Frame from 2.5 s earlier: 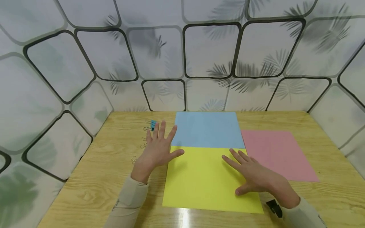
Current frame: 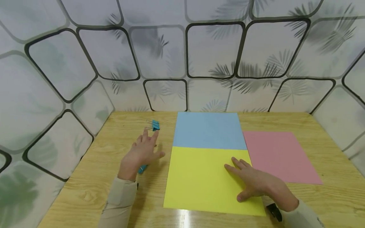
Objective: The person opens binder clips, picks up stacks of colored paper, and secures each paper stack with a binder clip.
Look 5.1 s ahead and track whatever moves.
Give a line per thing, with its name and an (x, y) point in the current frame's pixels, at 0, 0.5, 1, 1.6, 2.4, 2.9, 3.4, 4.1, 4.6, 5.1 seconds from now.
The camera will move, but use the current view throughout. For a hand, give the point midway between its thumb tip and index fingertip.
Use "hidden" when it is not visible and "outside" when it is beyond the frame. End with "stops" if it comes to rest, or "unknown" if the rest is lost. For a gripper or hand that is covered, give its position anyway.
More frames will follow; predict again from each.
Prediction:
left hand: (161, 140) (157, 144) (154, 143) (145, 145) (145, 142) (147, 141) (143, 141) (142, 146) (143, 148) (146, 146)

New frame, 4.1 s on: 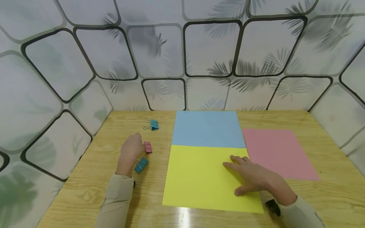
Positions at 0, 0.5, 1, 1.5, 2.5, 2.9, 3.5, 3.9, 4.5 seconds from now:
yellow paper stack: (212, 176) (212, 176) (212, 176) (212, 176) (211, 180) (212, 178) (213, 171) (215, 166) (213, 158)
pink binder clip: (148, 148) (148, 145) (150, 144) (150, 143) (152, 143) (151, 143) (152, 142) (150, 144) (150, 137)
left hand: (141, 145) (142, 147) (145, 145) (148, 147) (146, 145) (146, 145) (146, 144) (148, 138) (147, 138)
right hand: (228, 179) (228, 177) (229, 177) (235, 163) (236, 162) (236, 160) (242, 147) (239, 154) (242, 145)

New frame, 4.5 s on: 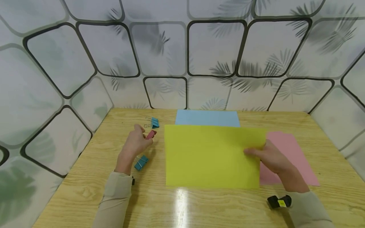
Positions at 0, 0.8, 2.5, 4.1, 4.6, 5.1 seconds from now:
yellow paper stack: (214, 157) (215, 150) (244, 107) hidden hidden hidden
pink binder clip: (151, 135) (152, 128) (145, 114) (155, 114) (159, 118) (162, 120)
left hand: (148, 136) (151, 134) (136, 115) (149, 116) (153, 120) (155, 123)
right hand: (243, 145) (245, 142) (283, 109) unknown

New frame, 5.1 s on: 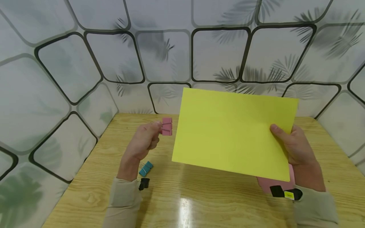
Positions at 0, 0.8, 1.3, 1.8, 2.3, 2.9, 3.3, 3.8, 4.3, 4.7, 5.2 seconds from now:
pink binder clip: (167, 127) (170, 130) (171, 130) (172, 131) (172, 131) (171, 131) (172, 131) (172, 130) (173, 130) stops
left hand: (160, 130) (162, 133) (165, 132) (166, 132) (165, 132) (166, 132) (166, 133) (167, 133) (168, 133) stops

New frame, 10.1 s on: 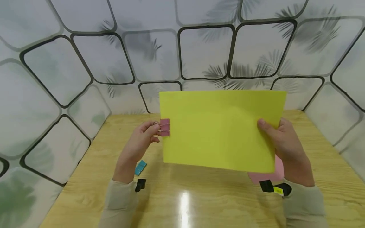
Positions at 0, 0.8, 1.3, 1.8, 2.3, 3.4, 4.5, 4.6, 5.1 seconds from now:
yellow paper stack: (221, 130) (218, 132) (213, 133) (211, 130) (209, 133) (211, 142) (211, 147) (211, 148) (213, 151)
pink binder clip: (165, 127) (161, 129) (162, 125) (160, 125) (159, 128) (162, 137) (162, 144) (162, 145) (165, 148)
left hand: (160, 127) (160, 125) (161, 122) (159, 123) (157, 126) (161, 135) (161, 144) (162, 144) (164, 147)
right hand: (256, 119) (252, 118) (252, 119) (250, 122) (245, 130) unknown

